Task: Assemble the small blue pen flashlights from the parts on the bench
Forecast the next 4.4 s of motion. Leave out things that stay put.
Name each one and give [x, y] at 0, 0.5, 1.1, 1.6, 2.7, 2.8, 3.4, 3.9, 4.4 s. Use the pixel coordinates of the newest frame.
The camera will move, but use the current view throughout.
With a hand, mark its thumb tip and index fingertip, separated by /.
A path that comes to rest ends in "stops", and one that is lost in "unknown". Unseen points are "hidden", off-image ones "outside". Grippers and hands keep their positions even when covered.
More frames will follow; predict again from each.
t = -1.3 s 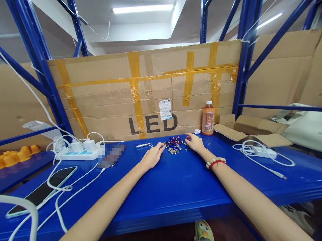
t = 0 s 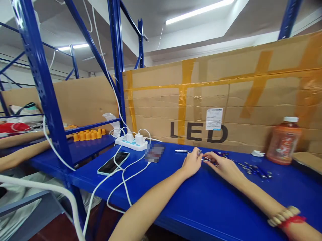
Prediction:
silver pen flashlight: [199, 153] [202, 155] [205, 156] [205, 156] [202, 155] [203, 154] [198, 153] [192, 156] [185, 153]
flashlight end cap with white loop: [203, 158] [209, 160] [213, 160] [215, 161] [205, 153] [204, 153] [201, 152] [197, 159] [190, 155]
left hand: [201, 155]/[202, 155] [203, 156]/[204, 155] [203, 159]/[205, 156] [203, 159]/[206, 156] [207, 157]/[207, 155] [207, 158]/[206, 155] [202, 155]/[201, 154] [195, 159]/[193, 157] [184, 154]/[186, 153]
right hand: [205, 161]/[202, 157] [205, 164]/[203, 160] [206, 168]/[205, 164] [206, 169]/[208, 166] [212, 154]/[207, 153] [211, 154]/[206, 153] [209, 156]/[204, 152] [211, 162]/[203, 155] [211, 161]/[205, 152]

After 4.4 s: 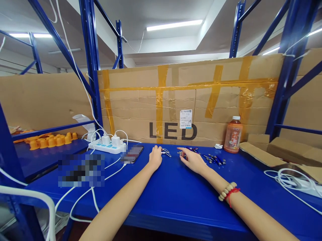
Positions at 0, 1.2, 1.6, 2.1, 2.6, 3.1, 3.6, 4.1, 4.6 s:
blue pen flashlight body: hidden hidden hidden hidden hidden [191, 150] [177, 155] [177, 157] [175, 160]
left hand: [161, 153]/[163, 151] [175, 159]/[173, 157] [175, 160]/[175, 158] [166, 154]/[165, 157] [171, 157]/[170, 160] [172, 157]/[170, 159] [176, 158]/[173, 156] [177, 161]/[175, 159] [177, 161]/[174, 162]
right hand: [183, 156]/[178, 149] [181, 159]/[180, 158] [178, 161]/[178, 159] [191, 151]/[189, 150] [186, 157]/[183, 155] [193, 154]/[189, 151] [184, 157]/[179, 152] [182, 159]/[177, 154] [182, 160]/[178, 158]

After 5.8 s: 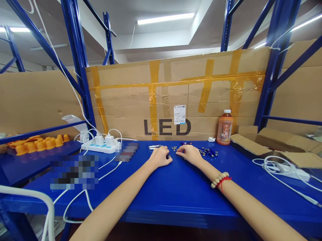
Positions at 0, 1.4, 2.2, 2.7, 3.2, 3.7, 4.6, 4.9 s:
blue pen flashlight body: [168, 156] [169, 155] [169, 155] [166, 151] [166, 151] stops
left hand: [169, 157]/[166, 159] [169, 155]/[168, 159] [170, 155]/[168, 158] [168, 152]/[167, 152] [169, 151]/[168, 149] [169, 151]/[168, 149] [170, 150]/[169, 149] [171, 151]/[171, 150]
right hand: [177, 152]/[177, 153] [171, 154]/[171, 154] [171, 154]/[171, 154] [175, 153]/[173, 149] [175, 156]/[171, 153] [176, 155]/[176, 156] [172, 147]/[170, 147] [172, 149]/[172, 150]

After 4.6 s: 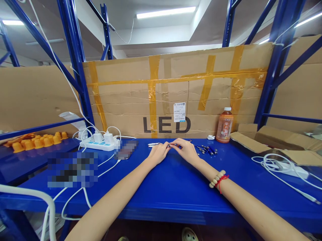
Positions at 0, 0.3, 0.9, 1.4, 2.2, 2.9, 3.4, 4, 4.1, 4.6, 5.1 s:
right hand: [172, 145]/[169, 144] [171, 146]/[171, 148] [172, 145]/[172, 143] [178, 149]/[176, 147] [178, 151]/[178, 152] [172, 147]/[171, 148] [171, 145]/[170, 148] [196, 140]/[192, 138] [195, 142]/[191, 140] [190, 148]/[191, 147] [189, 149]/[188, 148]

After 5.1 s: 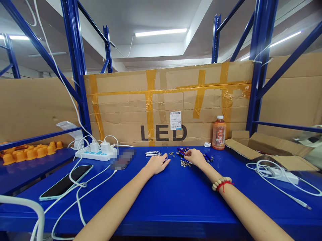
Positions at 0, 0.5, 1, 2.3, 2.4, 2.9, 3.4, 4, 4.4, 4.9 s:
blue flashlight end cap: hidden [185, 154] [184, 152] [175, 158] [174, 160] [173, 156] [174, 158] stops
right hand: [186, 157]/[185, 156] [188, 158]/[185, 155] [186, 154]/[184, 150] [174, 161]/[174, 160] [173, 162]/[173, 162] [174, 157]/[173, 160] [175, 160]/[173, 160] stops

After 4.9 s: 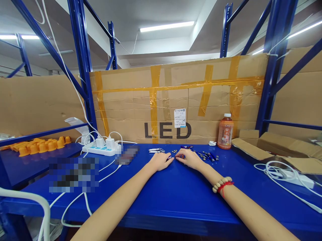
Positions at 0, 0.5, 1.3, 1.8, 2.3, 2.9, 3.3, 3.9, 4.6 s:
blue flashlight end cap: [176, 157] [176, 157] [173, 154] [173, 151] [173, 151] [175, 152] [175, 155] [174, 153] [174, 152]
left hand: [173, 158]/[169, 160] [173, 159]/[169, 160] [173, 155]/[169, 156] [173, 154]/[172, 154] [172, 153]/[174, 152] [172, 155]/[173, 157] [173, 157]/[174, 156] [173, 155]/[174, 153] [172, 154]/[175, 152]
right hand: [177, 157]/[176, 158] [176, 158]/[176, 159] [174, 155]/[173, 156] [172, 151]/[172, 151] [173, 153]/[173, 151] [174, 155]/[174, 154] [174, 156]/[176, 157] [173, 152]/[176, 156] [174, 151]/[175, 155]

